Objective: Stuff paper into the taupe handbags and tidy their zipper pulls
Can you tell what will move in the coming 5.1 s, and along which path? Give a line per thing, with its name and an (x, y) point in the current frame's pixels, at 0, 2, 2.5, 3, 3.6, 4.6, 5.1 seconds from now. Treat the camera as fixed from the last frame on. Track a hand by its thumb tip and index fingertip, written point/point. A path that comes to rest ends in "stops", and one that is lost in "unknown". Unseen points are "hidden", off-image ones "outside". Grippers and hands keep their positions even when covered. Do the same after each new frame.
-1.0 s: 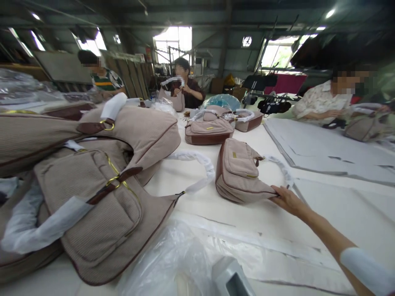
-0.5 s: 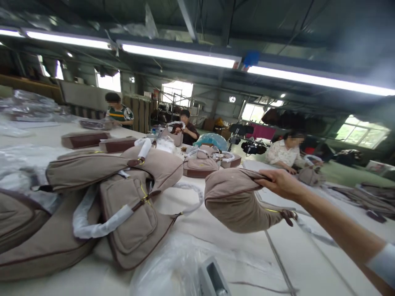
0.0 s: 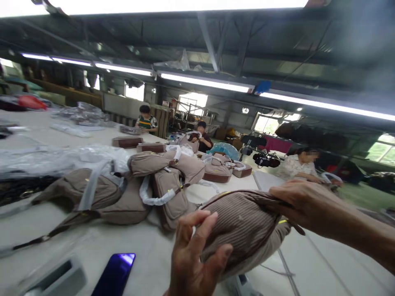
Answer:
taupe handbag with white-wrapped strap: (241, 230) outside outside outside outside outside outside
left hand: (218, 245)/(212, 219) outside/(174, 291) outside/(163, 291) (176, 274)/(177, 255) outside outside outside

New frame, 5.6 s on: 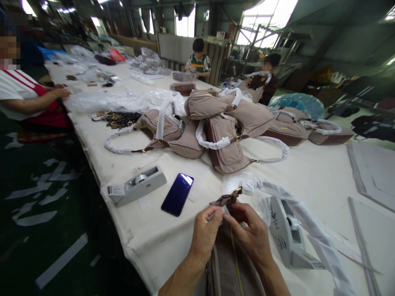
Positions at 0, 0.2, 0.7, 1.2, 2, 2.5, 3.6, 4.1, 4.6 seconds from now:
taupe handbag with white-wrapped strap: (232, 261) (232, 258) (233, 252) (234, 246) (234, 244) (239, 247) (248, 255) (248, 253) (247, 245)
small white paper piece: (218, 214) (221, 212) (220, 210) (220, 207) (218, 208) (220, 208) (230, 212) (221, 213) (223, 211)
left hand: (224, 209)/(228, 214) (224, 208)/(229, 209) (226, 208)/(227, 207) (225, 204)/(226, 204) (219, 209)/(221, 205) (220, 208)/(223, 209) (233, 211)/(228, 213) (228, 218)/(219, 215) (229, 218)/(220, 212)
right hand: (229, 212)/(231, 207) (230, 214)/(229, 212) (231, 210)/(230, 205) (234, 204)/(225, 202) (231, 206)/(226, 209) (231, 207)/(225, 208) (236, 212)/(232, 208) (321, 239)/(310, 236) (319, 253)/(319, 259)

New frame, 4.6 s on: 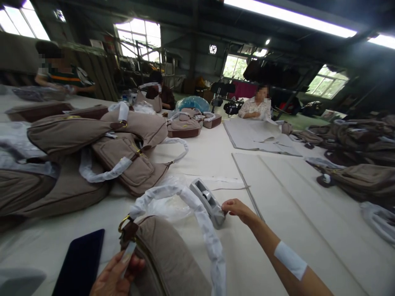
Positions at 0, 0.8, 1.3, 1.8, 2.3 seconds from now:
taupe handbag with white-wrapped strap: (165, 261) (160, 277) outside outside outside
small white paper piece: (128, 252) (132, 250) (123, 262) (125, 262) (134, 266)
small piece of clear tape: (223, 212) (182, 234) (126, 265) (131, 253) (135, 260)
left hand: (134, 256)/(129, 254) (131, 254)/(134, 256) (130, 255)/(136, 259) (129, 256)/(136, 259) (132, 267)/(141, 268)
right hand: (221, 206)/(223, 210) (230, 224)/(232, 227) (123, 270)/(136, 270) (129, 253)/(143, 255) (131, 262)/(145, 259)

